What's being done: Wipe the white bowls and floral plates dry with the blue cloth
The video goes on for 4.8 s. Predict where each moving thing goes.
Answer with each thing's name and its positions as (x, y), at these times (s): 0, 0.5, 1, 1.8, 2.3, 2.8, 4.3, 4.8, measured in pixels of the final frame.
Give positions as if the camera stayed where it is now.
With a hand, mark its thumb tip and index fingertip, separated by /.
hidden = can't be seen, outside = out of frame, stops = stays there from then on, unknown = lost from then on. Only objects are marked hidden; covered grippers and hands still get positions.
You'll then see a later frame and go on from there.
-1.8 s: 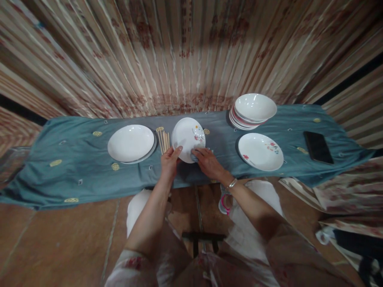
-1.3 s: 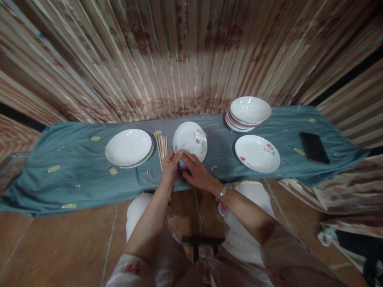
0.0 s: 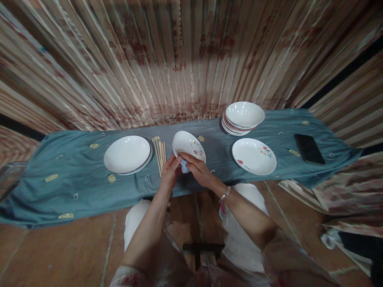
small blue cloth: (185, 166) (183, 152) (195, 159) (185, 156) (186, 145) (199, 150) (188, 157) (185, 146)
left hand: (181, 157)/(181, 155) (185, 160)/(184, 156) (184, 160)/(183, 156) (184, 159)/(184, 155) (186, 162)/(185, 156) (184, 160)/(184, 157) (185, 160)/(186, 154) (194, 164)/(187, 150)
right hand: (187, 164)/(176, 155) (184, 153)/(178, 143) (195, 161)/(191, 151) (183, 156)/(178, 153) (187, 141)/(183, 138) (202, 150)/(198, 150) (178, 148)/(181, 151) (177, 136)/(181, 141)

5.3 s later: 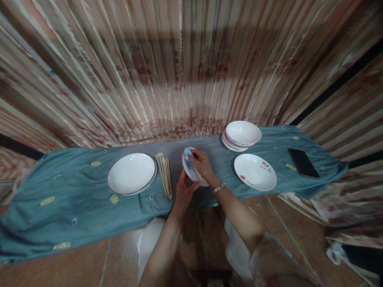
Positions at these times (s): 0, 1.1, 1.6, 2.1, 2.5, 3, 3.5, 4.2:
small blue cloth: (190, 159) (200, 166) (196, 173) (194, 160) (199, 168) (198, 175) (193, 171) (195, 164)
left hand: (200, 182)/(193, 166) (198, 181)/(190, 166) (197, 181)/(191, 166) (197, 183)/(191, 166) (198, 181)/(190, 165) (199, 181)/(192, 164) (200, 181)/(193, 165) (192, 177)/(189, 173)
right hand: (188, 156)/(186, 154) (203, 169)/(198, 165) (197, 178)/(190, 172) (198, 162)/(192, 157) (202, 171)/(198, 166) (202, 179)/(196, 173) (193, 172)/(186, 169) (196, 168)/(189, 166)

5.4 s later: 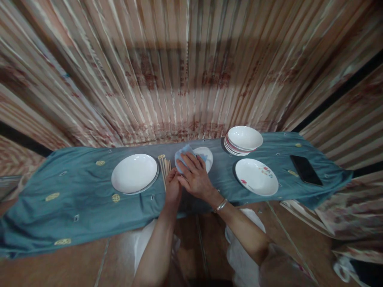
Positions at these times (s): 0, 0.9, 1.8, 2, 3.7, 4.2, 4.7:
white floral bowl: (195, 161) (195, 165) (204, 160) (205, 159) hidden (199, 164) (196, 165)
small blue cloth: (184, 155) (209, 153) (219, 161) (219, 161) (205, 149) (213, 153) (204, 149)
left hand: (184, 170)/(182, 170) (182, 169)/(181, 172) (192, 173)/(190, 169) (192, 175)/(190, 170) unknown
right hand: (178, 175)/(175, 163) (211, 160)/(209, 149) (222, 153)/(218, 147) (222, 152)/(218, 146) (209, 158)/(205, 146) (216, 156)/(211, 149) (205, 161)/(201, 148)

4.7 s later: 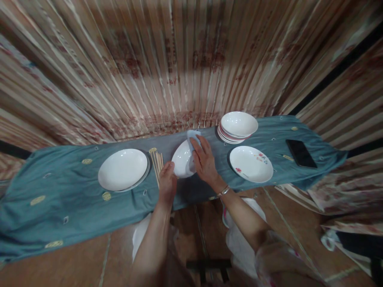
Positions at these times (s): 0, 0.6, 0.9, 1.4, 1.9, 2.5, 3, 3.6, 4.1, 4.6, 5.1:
white floral bowl: (187, 157) (189, 155) (190, 157) (188, 157) (189, 157) (183, 157) (178, 160) (178, 159) (181, 159) (188, 155) (190, 157)
small blue cloth: (193, 140) (177, 152) (182, 145) (197, 140) (205, 154) (199, 159) (195, 159) (196, 162) (177, 164) (176, 158) (186, 144)
left hand: (177, 162)/(178, 164) (176, 163)/(176, 160) (176, 161)/(176, 162) (176, 161)/(176, 165) (174, 160)/(174, 164) (170, 161)/(170, 159) (165, 161)/(167, 154) (163, 160)/(165, 153) (169, 160)/(170, 161) (165, 161)/(173, 155) unknown
right hand: (195, 153)/(190, 139) (179, 170)/(168, 162) (184, 161)/(175, 150) (201, 148)/(197, 135) (207, 150)/(203, 144) (201, 151)/(198, 147) (197, 157)/(194, 152) (194, 176)/(195, 160) (184, 180)/(173, 172) (177, 178)/(169, 168) (184, 162)/(179, 149)

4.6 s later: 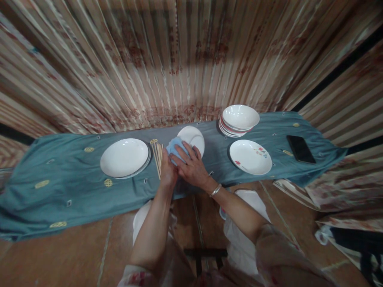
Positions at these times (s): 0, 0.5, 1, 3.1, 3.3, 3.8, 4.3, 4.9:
white floral bowl: (188, 145) (190, 147) (193, 149) hidden (183, 152) (187, 151) (193, 147) (192, 152)
small blue cloth: (176, 147) (187, 133) (205, 140) (201, 159) (197, 157) (187, 154) (180, 149) (187, 135)
right hand: (177, 167)/(169, 157) (185, 151)/(180, 138) (206, 134)/(200, 128) (199, 169)/(200, 154) (197, 171)/(194, 156) (189, 170)/(182, 158) (180, 166)/(173, 154) (186, 146)/(182, 135)

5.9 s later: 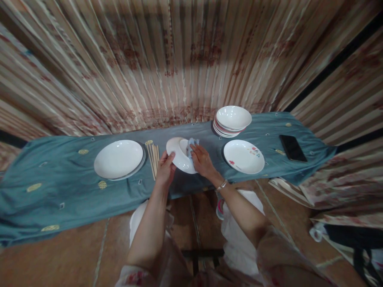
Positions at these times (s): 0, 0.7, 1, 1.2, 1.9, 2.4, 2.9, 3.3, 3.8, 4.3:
small blue cloth: (192, 147) (184, 154) (185, 149) (186, 145) (193, 147) (195, 157) (184, 153) (186, 144) (191, 145) (195, 158)
right hand: (191, 152)/(188, 146) (185, 163)/(180, 151) (184, 157)/(182, 144) (184, 155)/(183, 142) (192, 155)/(192, 145) (196, 164)/(193, 154) (189, 168)/(179, 158) (185, 155)/(182, 142) (191, 146)/(191, 137) (197, 155)/(196, 147)

